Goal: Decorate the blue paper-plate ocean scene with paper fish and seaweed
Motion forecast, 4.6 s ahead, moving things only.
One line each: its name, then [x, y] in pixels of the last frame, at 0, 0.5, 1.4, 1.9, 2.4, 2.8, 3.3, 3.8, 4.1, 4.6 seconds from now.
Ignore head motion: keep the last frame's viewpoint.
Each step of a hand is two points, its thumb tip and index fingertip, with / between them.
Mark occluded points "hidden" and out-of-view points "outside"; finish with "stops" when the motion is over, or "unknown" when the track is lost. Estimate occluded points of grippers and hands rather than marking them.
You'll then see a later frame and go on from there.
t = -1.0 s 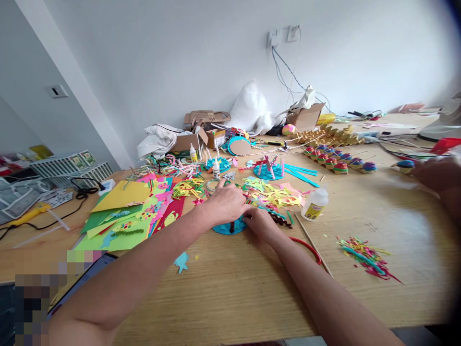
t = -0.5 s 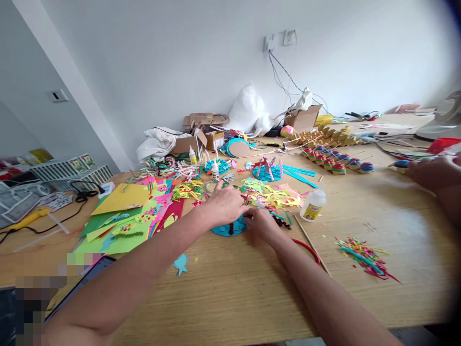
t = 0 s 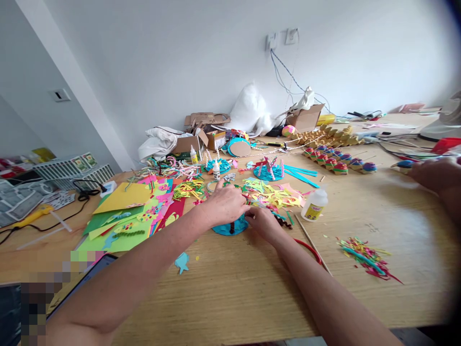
left hand: [249, 206]/[240, 211] [248, 205]/[241, 210] [250, 226]/[252, 229] [225, 240]/[234, 243] [249, 277]/[263, 282] [243, 292]/[252, 293] [245, 314]/[253, 308] [222, 276]/[228, 278] [216, 276]/[228, 262] [235, 288]/[243, 287]
right hand: [249, 218]/[245, 221] [248, 217]/[246, 222] [250, 217]/[247, 222] [254, 223]/[254, 230] [225, 310]/[209, 293] [232, 333]/[218, 314] outside/[208, 331] [250, 273]/[240, 275] [257, 229]/[253, 232] [249, 222]/[248, 220]

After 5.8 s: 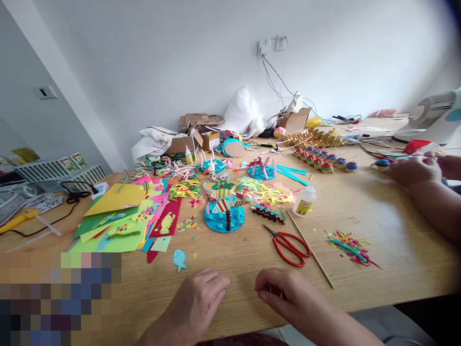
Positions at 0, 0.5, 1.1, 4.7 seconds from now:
light blue paper fish on green pipe-cleaner stem: [120, 235] [120, 235] [120, 235] [118, 245]
left hand: [219, 283]/[231, 288] [213, 292]/[225, 291] [212, 298]/[224, 293] [145, 224]/[150, 217]
right hand: [265, 290]/[260, 296] [286, 287]/[282, 295] [312, 219]/[316, 213] [234, 262]/[225, 256]

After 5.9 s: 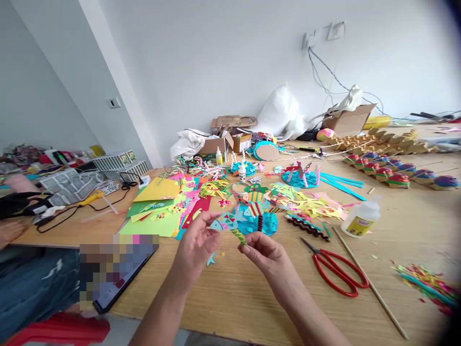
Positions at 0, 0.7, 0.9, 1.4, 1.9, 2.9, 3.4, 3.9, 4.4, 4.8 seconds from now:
light blue paper fish on green pipe-cleaner stem: [229, 224] [225, 252] [225, 253] [229, 236] [224, 227] [227, 226] [226, 224] [232, 205] [239, 188] [240, 187]
left hand: [220, 231]/[220, 215] [227, 253]/[229, 241] [227, 251]/[232, 247] [233, 243]/[231, 225] [230, 230]/[228, 230] [235, 232]/[235, 225] [238, 228]/[234, 229] [233, 227]/[234, 222] [245, 241]/[241, 236] [242, 242]/[242, 238]
right hand: [242, 246]/[245, 248] [246, 247]/[247, 249] [244, 249]/[245, 252] [240, 257]/[242, 261] [238, 255]/[240, 260] [238, 253]/[241, 259] [239, 248]/[241, 255] [239, 236]/[246, 241] [238, 223]/[247, 225] [237, 223]/[246, 226]

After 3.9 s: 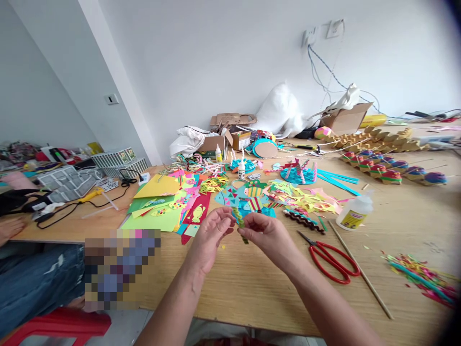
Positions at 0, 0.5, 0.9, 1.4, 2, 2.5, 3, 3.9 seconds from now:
light blue paper fish on green pipe-cleaner stem: [232, 200] [238, 183] [240, 182] [239, 181] [237, 182] [241, 179] [237, 193] [231, 216]
left hand: [233, 220]/[234, 216] [244, 234]/[240, 229] [241, 235]/[242, 230] [239, 236]/[246, 234] [236, 235]/[245, 237] [235, 233]/[233, 225] [240, 228]/[239, 228] [239, 244]/[236, 238]
right hand: [238, 229]/[245, 234] [238, 216]/[246, 218] [237, 216]/[246, 219] [236, 218]/[246, 220] [236, 221]/[245, 223] [238, 217]/[247, 219] [236, 222]/[245, 225] [238, 236]/[238, 241]

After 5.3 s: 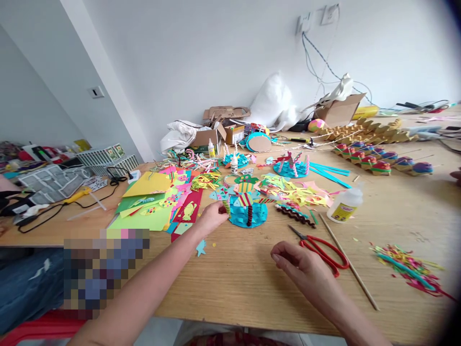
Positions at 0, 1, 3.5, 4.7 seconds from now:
glue bottle with yellow label: [345, 206] [345, 206] hidden [271, 243]

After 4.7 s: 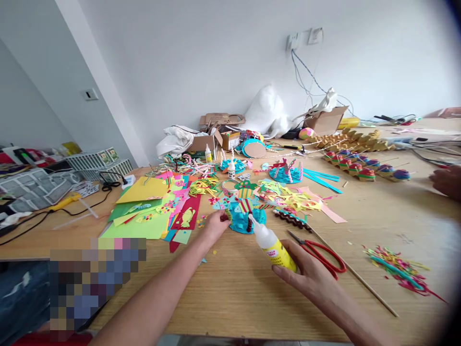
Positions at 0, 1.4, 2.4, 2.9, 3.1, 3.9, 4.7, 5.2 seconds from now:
light blue paper fish on green pipe-cleaner stem: [221, 205] [216, 218] [229, 307] stops
glue bottle with yellow label: [274, 249] [258, 239] [261, 246] [261, 242] [261, 243] [268, 247] [263, 245] [261, 247]
left hand: [228, 222]/[230, 221] [220, 238]/[222, 239] [208, 246]/[220, 249] [222, 231]/[229, 231] [224, 233]/[230, 232] [225, 233]/[238, 236] [226, 235]/[239, 233] [228, 234]/[239, 232]
right hand: [273, 265]/[272, 257] [258, 242]/[264, 238] [268, 248]/[262, 244] [264, 244]/[263, 244] [264, 246]/[265, 244] [272, 250]/[272, 249] [267, 253]/[269, 245] [265, 252]/[265, 239]

